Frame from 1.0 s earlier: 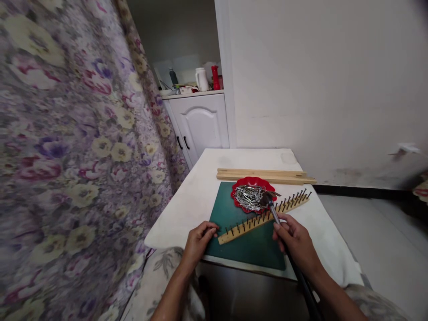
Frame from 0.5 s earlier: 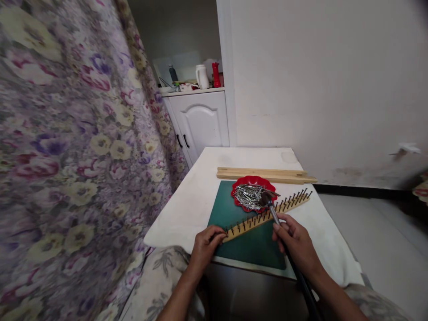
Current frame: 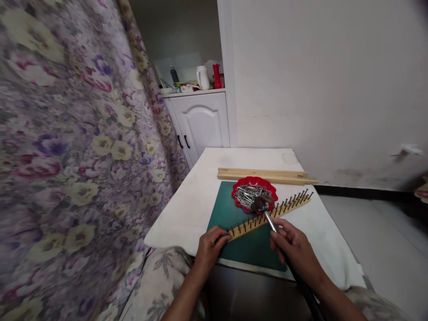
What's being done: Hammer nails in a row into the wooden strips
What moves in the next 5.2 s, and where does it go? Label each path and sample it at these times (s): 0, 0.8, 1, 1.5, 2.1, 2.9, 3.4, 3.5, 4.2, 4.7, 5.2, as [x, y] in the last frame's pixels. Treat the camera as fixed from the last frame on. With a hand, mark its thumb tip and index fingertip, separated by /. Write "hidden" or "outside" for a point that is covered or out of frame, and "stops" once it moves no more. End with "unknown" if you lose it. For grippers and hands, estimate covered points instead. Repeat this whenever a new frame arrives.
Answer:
claw hammer with black handle: [278, 237] [252, 265] [252, 264] [260, 255] [262, 253] [290, 221] [289, 221] [289, 222] [280, 232] [276, 236] [261, 249]
steel nail: hidden hidden hidden hidden hidden hidden hidden hidden [216, 219] [219, 234] [222, 236]
left hand: [229, 235]/[230, 240] [228, 235]/[229, 243] [228, 236]/[229, 244] [231, 239]/[227, 242] [217, 226]/[218, 228] [251, 201]/[255, 201] [254, 202]/[256, 204] [254, 202]/[255, 203] [217, 217]/[216, 219] [219, 233]/[218, 234] [221, 236]/[220, 237]
right hand: [271, 231]/[267, 221] [247, 266]/[239, 252] [247, 266]/[239, 252] [254, 253]/[249, 239] [256, 250]/[250, 239] [287, 216]/[282, 210] [286, 216]/[281, 210] [285, 217]/[280, 211] [275, 227]/[272, 219] [270, 232]/[267, 223] [255, 243]/[250, 234]

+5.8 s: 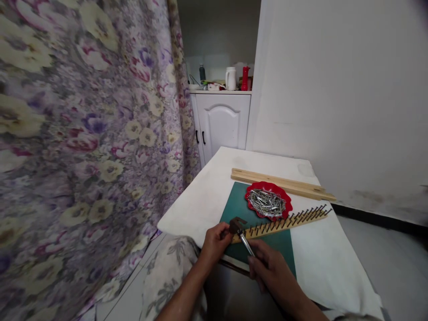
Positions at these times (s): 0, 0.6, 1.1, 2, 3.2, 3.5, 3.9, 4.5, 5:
claw hammer with black handle: [255, 259] [270, 255] [319, 234] [319, 227] [305, 239] [302, 238] [303, 239] [297, 242] [281, 256]
steel nail: hidden hidden hidden hidden hidden [225, 219] [225, 223] [232, 235] [235, 235]
left hand: [232, 235]/[232, 236] [232, 235]/[232, 234] [234, 209]/[235, 209] [268, 188]/[267, 190] [224, 225]/[228, 227] [226, 221]/[227, 221] [226, 224]/[227, 224] [232, 235]/[231, 237] [235, 236]/[234, 240]
right hand: [249, 257]/[242, 246] [265, 250]/[260, 239] [316, 224]/[310, 218] [316, 219]/[308, 215] [299, 229]/[294, 223] [297, 230]/[293, 224] [297, 231]/[292, 225] [291, 234]/[287, 226] [276, 250]/[268, 240]

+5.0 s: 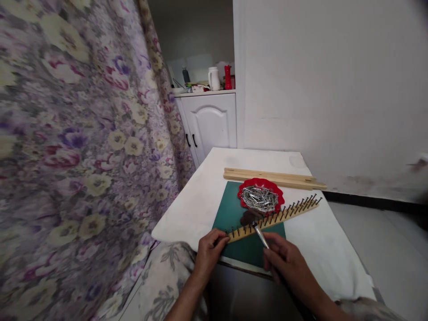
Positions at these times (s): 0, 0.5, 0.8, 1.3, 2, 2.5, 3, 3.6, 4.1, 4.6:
claw hammer with black handle: [270, 252] [251, 267] [251, 266] [249, 268] [280, 240] [289, 233] [324, 225] [335, 222] [330, 226] [318, 224]
wooden strip studded with nails: [272, 223] [272, 223] [272, 223] [272, 223] [271, 223] [270, 221] [269, 221] [271, 222] [217, 194] [201, 187]
left hand: [227, 237]/[227, 241] [225, 239]/[226, 245] [224, 240]/[225, 246] [224, 239]/[225, 246] [231, 244]/[226, 232] [233, 239]/[229, 236] [240, 241]/[238, 233] [243, 244]/[238, 238] [199, 223]/[195, 220] [193, 205]/[189, 206]
right hand: [264, 247]/[258, 237] [246, 268]/[238, 254] [245, 268]/[237, 256] [244, 271]/[237, 256] [274, 236]/[270, 225] [285, 228]/[280, 221] [320, 214]/[314, 206] [330, 212]/[325, 204] [327, 216]/[323, 206] [315, 216]/[310, 208]

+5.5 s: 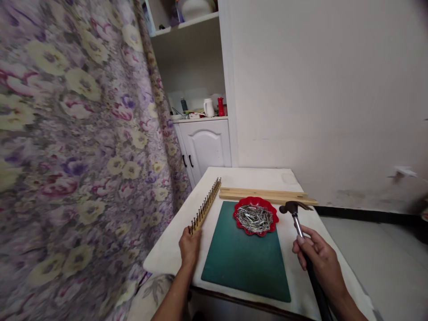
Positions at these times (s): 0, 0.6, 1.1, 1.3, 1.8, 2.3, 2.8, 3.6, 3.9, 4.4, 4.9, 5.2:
claw hammer with black handle: [303, 243] [302, 244] [300, 243] [300, 243] [319, 237] [316, 238] [308, 239] [300, 237] [300, 237] [297, 240] [296, 239] [303, 235]
wooden strip studded with nails: [205, 210] [207, 209] [208, 211] [208, 210] [212, 204] [208, 211] [207, 208] [215, 185] [216, 187] stops
left hand: [199, 229]/[195, 229] [197, 232]/[194, 231] [199, 235]/[195, 234] [200, 236]/[195, 235] [207, 233]/[207, 228] [197, 244]/[189, 237] [197, 233]/[192, 232] [209, 201]/[206, 202] [212, 203]/[208, 204] [212, 209]/[208, 210] [212, 212]/[207, 210] [222, 202]/[224, 199]
right hand: [299, 236]/[296, 229] [298, 237]/[296, 229] [296, 237]/[293, 230] [296, 237]/[294, 229] [315, 229]/[311, 223] [313, 230]/[308, 224] [303, 231]/[300, 225] [296, 232]/[295, 228] [297, 232]/[295, 228] [292, 234]/[292, 230] [291, 233]/[291, 229] [299, 230]/[298, 226]

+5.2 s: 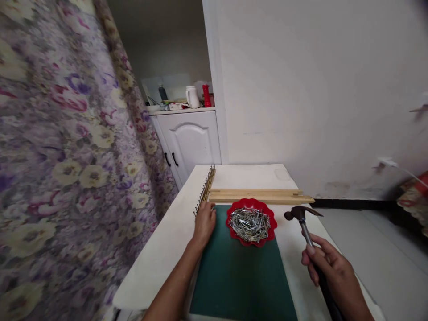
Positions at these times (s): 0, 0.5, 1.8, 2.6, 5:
claw hammer with black handle: [312, 251] [322, 245] [348, 270] [338, 261] [324, 259]
plain wooden strip: [255, 192] [254, 191] [208, 261] [207, 271] [207, 269]
left hand: [213, 210]/[215, 206] [232, 198]/[235, 197] [163, 268]/[167, 263] [197, 272]/[206, 260] [253, 231]/[257, 232]
right hand: [308, 247]/[303, 237] [318, 239]/[310, 232] [346, 257]/[343, 237] [334, 247]/[331, 236] [318, 247]/[312, 238]

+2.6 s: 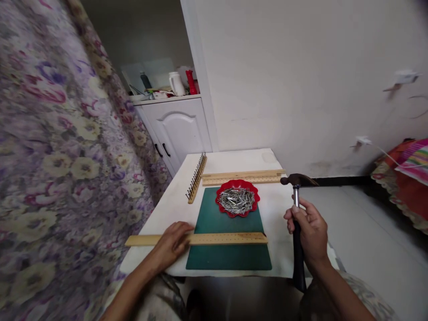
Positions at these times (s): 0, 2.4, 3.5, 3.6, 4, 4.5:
claw hammer with black handle: [297, 217] [287, 217] [278, 232] [282, 232] [296, 230] [301, 230]
left hand: [188, 240]/[196, 231] [237, 205]/[240, 206] [255, 227]/[254, 227] [254, 227]/[253, 227] [258, 229]/[259, 232] [259, 228]/[260, 231]
right hand: [294, 207]/[294, 199] [283, 209]/[281, 203] [270, 226]/[269, 216] [276, 224]/[275, 214] [289, 221]/[288, 212] [294, 221]/[292, 212]

